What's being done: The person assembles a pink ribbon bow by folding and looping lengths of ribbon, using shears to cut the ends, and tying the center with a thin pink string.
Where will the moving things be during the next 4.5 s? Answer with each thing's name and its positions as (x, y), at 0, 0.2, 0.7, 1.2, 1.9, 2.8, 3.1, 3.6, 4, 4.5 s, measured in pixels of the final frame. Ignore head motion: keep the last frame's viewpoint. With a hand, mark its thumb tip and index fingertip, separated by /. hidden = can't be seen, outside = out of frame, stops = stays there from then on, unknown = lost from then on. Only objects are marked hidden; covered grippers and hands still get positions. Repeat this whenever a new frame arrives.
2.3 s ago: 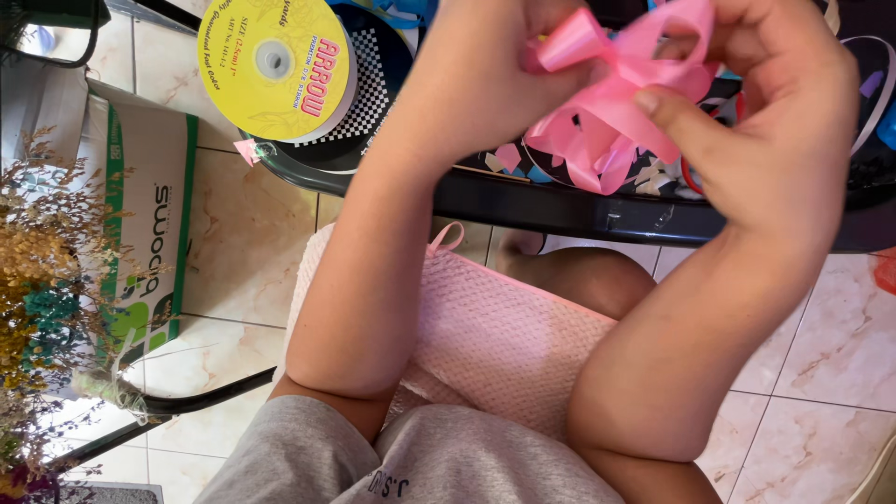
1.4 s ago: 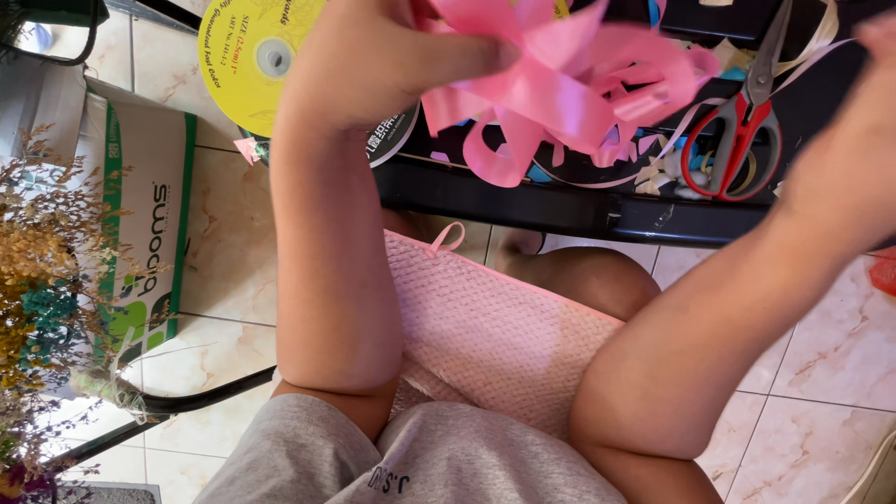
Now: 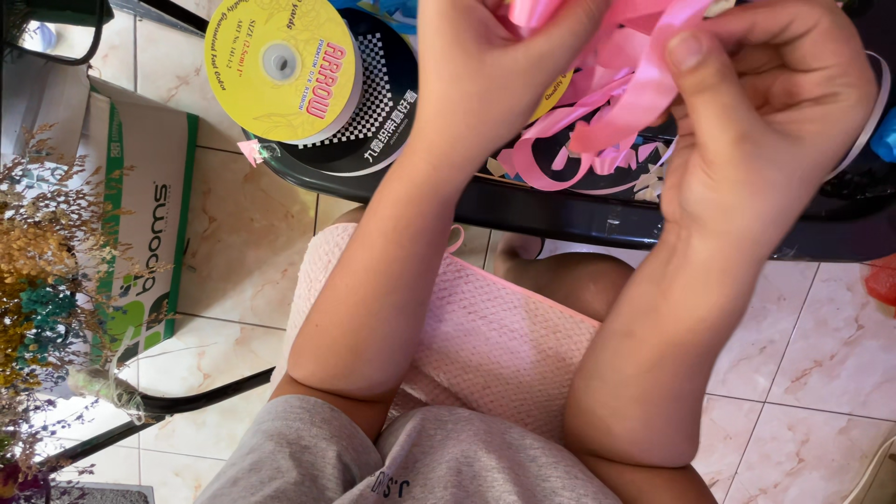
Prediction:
pink ribbon bow: (616, 56) (619, 58) (625, 46) (673, 79) (664, 75) (622, 134) (690, 95) (740, 106) (708, 100) (655, 58)
left hand: outside/(554, 26) (636, 10)/(574, 54) (624, 25)/(570, 52) (643, 66)/(573, 85) (628, 37)/(597, 73) (586, 127)/(530, 103) (568, 90)/(582, 36) (589, 72)/(601, 75) (557, 7)/(545, 54) (584, 7)/(538, 40)
right hand: (679, 23)/(718, 38) (678, 3)/(717, 33) (667, 1)/(733, 43) (653, 74)/outside (639, 56)/outside (601, 146)/(631, 138) (712, 104)/(735, 50) (828, 107)/(837, 24) (764, 98)/(781, 27) (669, 34)/(710, 30)

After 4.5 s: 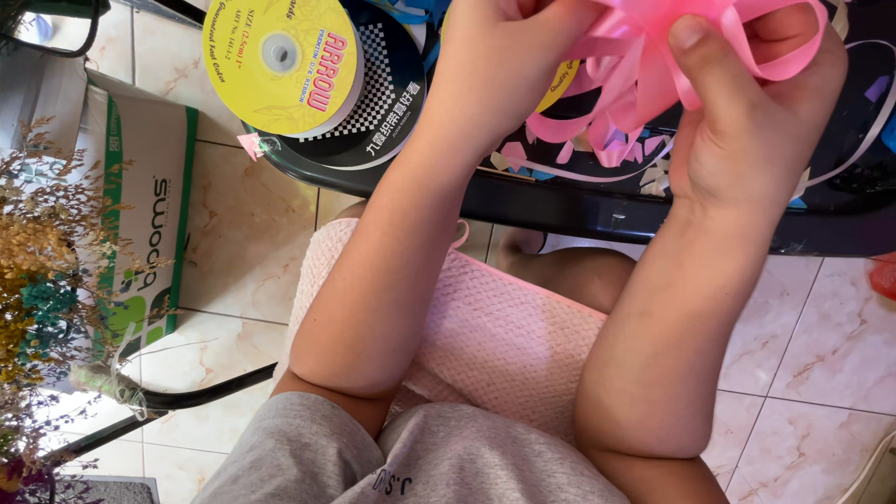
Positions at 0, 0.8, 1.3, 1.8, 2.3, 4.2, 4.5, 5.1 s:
pink ribbon bow: (665, 49) (681, 45) (665, 56) (675, 55) (647, 111) (426, 48) (432, 48) (562, 133)
red-handled scissors: (702, 160) (702, 160) hidden hidden hidden (660, 120) (666, 117) (636, 155)
left hand: outside/(545, 31) (688, 46)/(650, 13) (668, 27)/(605, 50) (673, 38)/(595, 62) (641, 108)/(627, 119) (398, 9)/outside (424, 27)/outside (527, 123)/(491, 105)
right hand: (680, 24)/(722, 19) (683, 27)/(736, 36) (681, 38)/(722, 19) (689, 31)/outside (657, 113)/(708, 14) (780, 73)/(597, 120) (661, 80)/(623, 118) (665, 70)/(654, 49)

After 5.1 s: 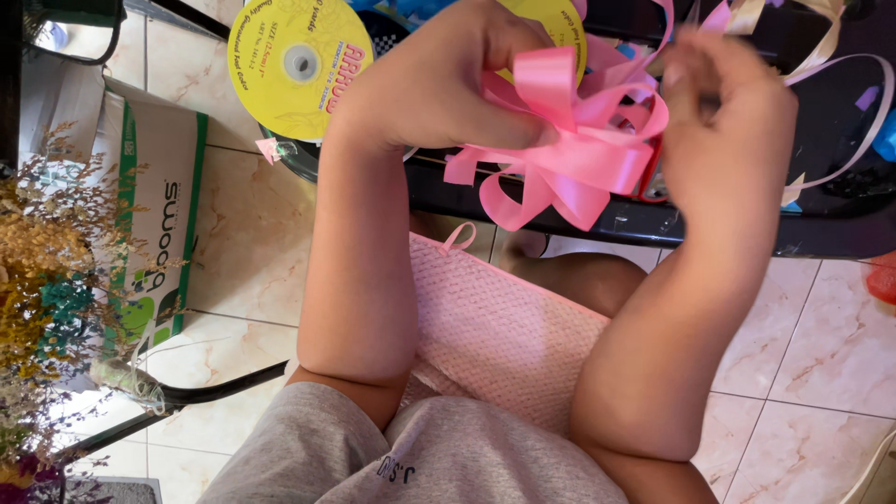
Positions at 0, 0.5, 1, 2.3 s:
pink ribbon bow: (571, 137) (566, 131) (572, 123) (579, 113)
left hand: (538, 127)/(505, 110) (518, 117)/(516, 105) (514, 113)/(523, 104) (519, 102)/(519, 96)
right hand: (667, 78)/(657, 58) (630, 79)/(630, 71) (654, 84)/(655, 74) (657, 87)/(659, 91)

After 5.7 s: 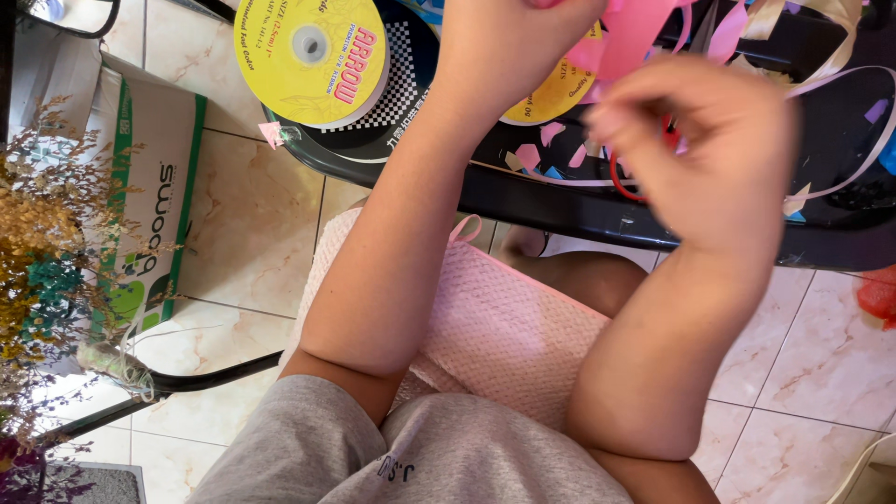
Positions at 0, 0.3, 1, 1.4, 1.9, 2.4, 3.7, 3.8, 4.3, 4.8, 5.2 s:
pink ribbon bow: (616, 31) (639, 45) (643, 65) (622, 65) (594, 65) (604, 51) (645, 80) (646, 77) (594, 45) (571, 42) (572, 67)
left hand: outside/(532, 11) (628, 29)/(579, 18) (619, 27)/(592, 29) (610, 20)/(572, 31) (589, 16)/(535, 12) (573, 38)/(526, 33) (613, 110)/(596, 80) (608, 106)/(600, 82) (606, 49)/(581, 35) (511, 88)/(487, 85) (592, 35)/(547, 37)
right hand: (604, 98)/(607, 101) outside/(710, 17) (679, 83)/(694, 2) (640, 115)/(655, 11) (605, 124)/(650, 1) (609, 94)/outside (696, 15)/(704, 34) (688, 15)/(696, 36) (606, 63)/(607, 54) (626, 86)/(615, 70) (611, 41)/(584, 55)

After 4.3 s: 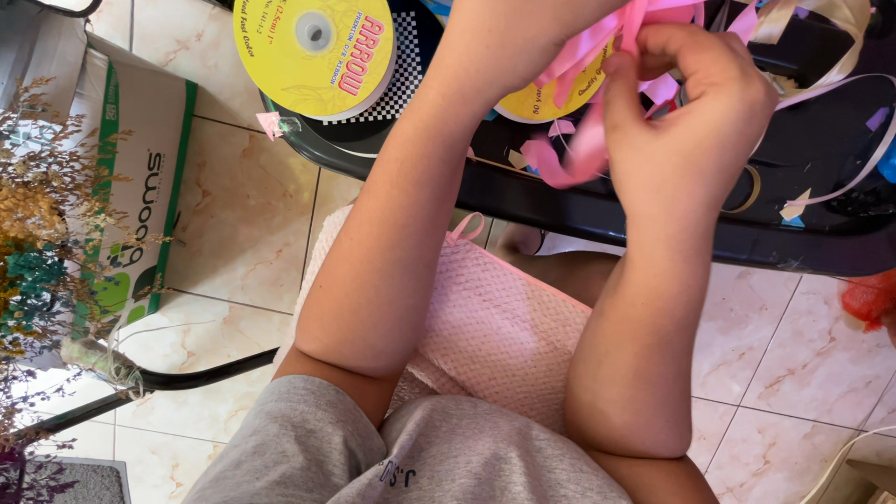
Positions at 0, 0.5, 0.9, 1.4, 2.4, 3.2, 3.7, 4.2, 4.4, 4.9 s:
pink ribbon bow: (609, 42) (582, 38) (587, 64) (638, 50) (619, 37) (643, 61) (643, 68) (645, 60) (651, 60) (614, 162)
left hand: (621, 47)/(596, 31) (517, 84)/(493, 80) (607, 32)/(560, 32) (630, 1)/(569, 13) (625, 1)/(574, 10) unknown
right hand: (621, 61)/(623, 52) (640, 85)/(629, 69) (631, 39)/(603, 52) (665, 22)/(674, 24) (673, 105)/(659, 99) (644, 44)/(675, 35) (636, 60)/(660, 82) (629, 59)/(672, 46) (590, 90)/(626, 71) (641, 148)/(640, 114)

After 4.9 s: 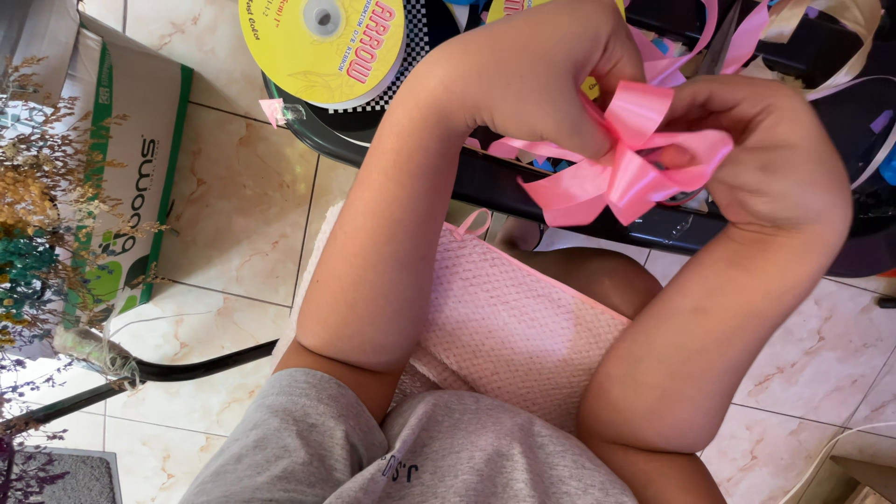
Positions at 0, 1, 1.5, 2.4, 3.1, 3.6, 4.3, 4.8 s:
pink ribbon bow: (630, 157) (613, 140) (605, 128) (738, 58) (723, 56) stops
left hand: (586, 143)/(575, 122) (575, 131)/(557, 100) (581, 114)/(568, 96) (763, 30)/(661, 41) (696, 13)/(641, 28) (697, 28)/(670, 58) (692, 43)/(660, 53) (676, 50)/(630, 63)
right hand: (656, 143)/(656, 109) (595, 145)/(600, 92) (605, 120)/(604, 86) (755, 29)/outside (728, 14)/outside (724, 13)/(734, 27) (722, 59)/(746, 69) (703, 68)/(739, 56)

